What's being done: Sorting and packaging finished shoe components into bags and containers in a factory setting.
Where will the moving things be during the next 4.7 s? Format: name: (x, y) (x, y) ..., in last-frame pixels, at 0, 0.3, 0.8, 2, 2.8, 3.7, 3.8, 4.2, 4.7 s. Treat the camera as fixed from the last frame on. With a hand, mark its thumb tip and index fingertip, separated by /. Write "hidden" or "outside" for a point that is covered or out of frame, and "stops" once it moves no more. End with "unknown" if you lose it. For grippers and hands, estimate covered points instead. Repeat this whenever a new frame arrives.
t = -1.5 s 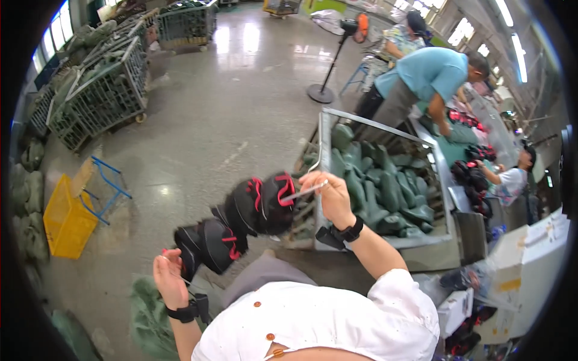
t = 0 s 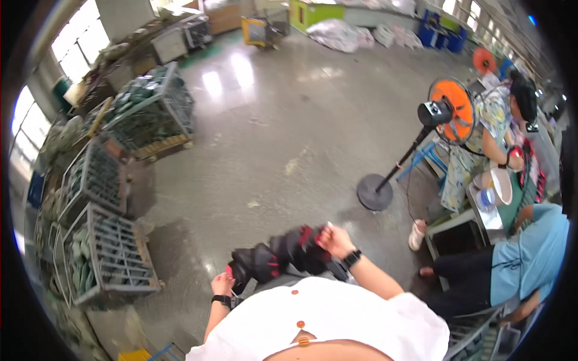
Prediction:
bundle of black and red shoe uppers: (275, 255) (278, 183) (332, 109) (460, 57) (490, 114) stops
white tie string: hidden hidden hidden hidden hidden (470, 81) (462, 80) (418, 68) (376, 89)
left hand: (228, 271)/(230, 272) (235, 245)/(234, 246) (291, 117)/(292, 119) (439, 55)/(443, 56) (491, 113)/(493, 116) (460, 78)/(464, 80) (449, 77)/(449, 80) (437, 66)/(435, 64) (398, 76)/(397, 75)
right hand: (333, 223)/(334, 232) (332, 162)/(325, 167) (361, 110)/(355, 111) (460, 62)/(457, 63) (483, 114)/(483, 117) (456, 67)/(455, 69) (445, 63)/(445, 66) (399, 70)/(400, 72) (353, 93)/(350, 96)

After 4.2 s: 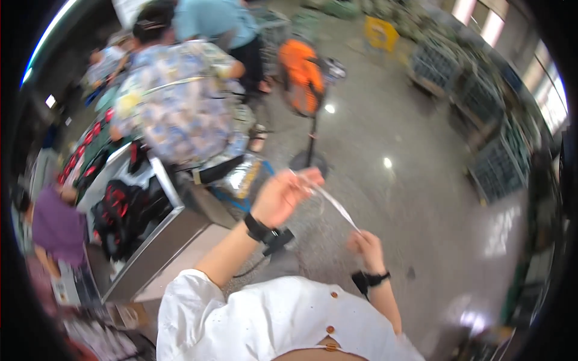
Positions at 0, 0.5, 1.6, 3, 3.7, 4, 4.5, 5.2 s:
white tie string: (334, 204) (393, 155) hidden (312, 10) (306, 12) (290, 14) (294, 17) (299, 21)
left hand: (292, 176)/(298, 183) (387, 126)/(388, 130) (376, 47)/(376, 48) (310, 9)/(312, 9) (305, 10)/(306, 11) (292, 14)/(292, 14) (299, 17)/(301, 17) (305, 20)/(305, 20)
right hand: (360, 233)/(355, 233) (407, 181)/(406, 182) (377, 56)/(372, 57) (316, 10)/(317, 12) (308, 12)/(308, 13) (307, 18)/(306, 19) (297, 27)/(295, 27) (316, 21)/(317, 22)

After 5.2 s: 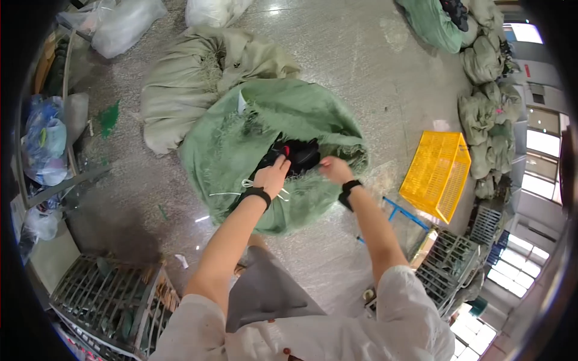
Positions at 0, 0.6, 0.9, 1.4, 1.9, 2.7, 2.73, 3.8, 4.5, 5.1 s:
white tie string: (247, 187) (278, 227) (303, 349) hidden hidden hidden hidden (26, 209) (39, 206) hidden
green woven sack: (274, 153) (282, 157) (313, 185) (267, 252) hidden hidden hidden hidden hidden hidden
bundle of black and red shoe uppers: (294, 156) (304, 190) (379, 268) hidden hidden hidden hidden hidden (22, 158) (22, 158)
left hand: (278, 176)/(285, 164) (287, 213)/(279, 209) (310, 309)/(304, 297) unknown
right hand: (331, 164)/(331, 161) (330, 157)/(331, 151) (380, 172)/(370, 160) (279, 206)/(264, 186) (114, 250)/(120, 233) unknown

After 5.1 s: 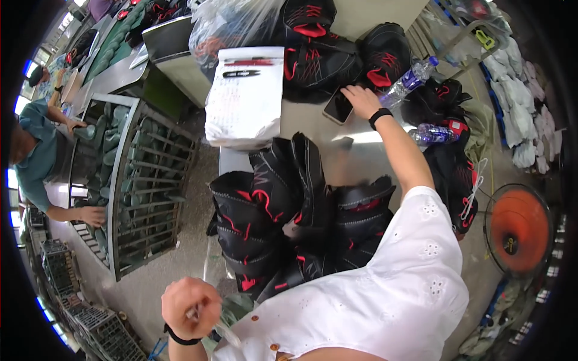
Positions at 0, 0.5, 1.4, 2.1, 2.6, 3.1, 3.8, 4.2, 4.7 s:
white tie string: (224, 332) hidden hidden (230, 292) (186, 274) (256, 161) (216, 189) (236, 218) (234, 224)
bundle of black and red shoe uppers: (294, 221) (294, 221) (289, 220) (304, 219) (301, 222) (307, 218) (310, 217) (304, 220) (302, 219)
smartphone in pink case: (340, 106) (322, 102) stops
right hand: (339, 100)/(328, 88) (367, 214)/(358, 188) (322, 278)/(319, 261) (327, 275)/(323, 264) (347, 247)/(332, 238) (340, 196)/(337, 185) (374, 214)/(368, 202) (316, 201)/(311, 194) (310, 207)/(307, 201)

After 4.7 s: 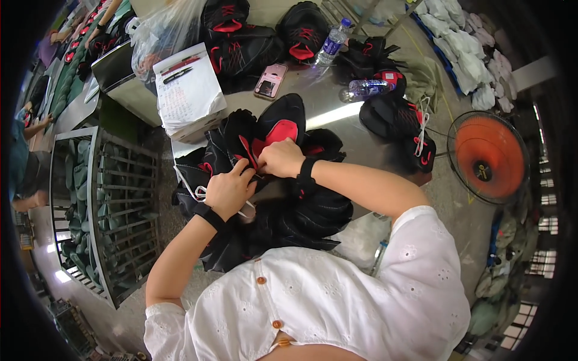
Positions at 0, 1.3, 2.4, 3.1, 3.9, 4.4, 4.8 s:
white tie string: (199, 192) (220, 173) (272, 184) (271, 188) (281, 190) (283, 187) (278, 173)
bundle of black and red shoe uppers: (266, 190) (266, 192) (278, 188) (281, 184) (278, 186) (281, 183) (287, 177)
left hand: (251, 183)/(250, 175) (263, 164)/(257, 161) (279, 171)/(279, 169) (279, 167)/(275, 163) (296, 168)/(290, 164) (293, 164)/(287, 158) (288, 154)/(278, 156)
right hand: (267, 171)/(264, 168) (286, 160)/(281, 160) (292, 167)/(289, 165) (284, 153)/(283, 156) (303, 149)/(301, 160) (309, 136)/(300, 127) (299, 157)/(293, 155)

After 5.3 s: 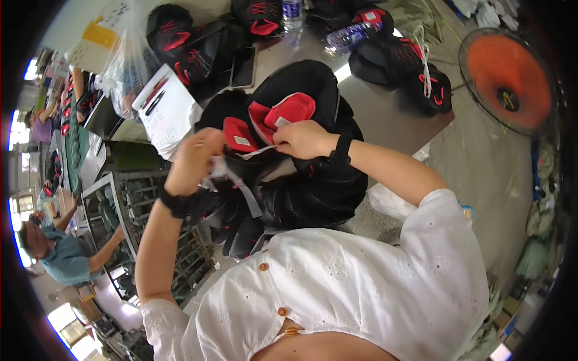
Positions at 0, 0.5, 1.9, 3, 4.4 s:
white tie string: (228, 176) (223, 112) (227, 100) (217, 215) (308, 77)
bundle of black and red shoe uppers: (275, 162) (289, 166) (255, 168) (267, 179) (322, 122)
left hand: (212, 129)/(219, 145) (208, 97)/(220, 102) (216, 85)/(220, 86) (204, 184)/(212, 179) (311, 67)/(301, 54)
right hand: (282, 146)/(286, 144) (318, 65)/(322, 68) (232, 101)/(232, 98) (318, 231)/(311, 218) (398, 154)/(392, 139)

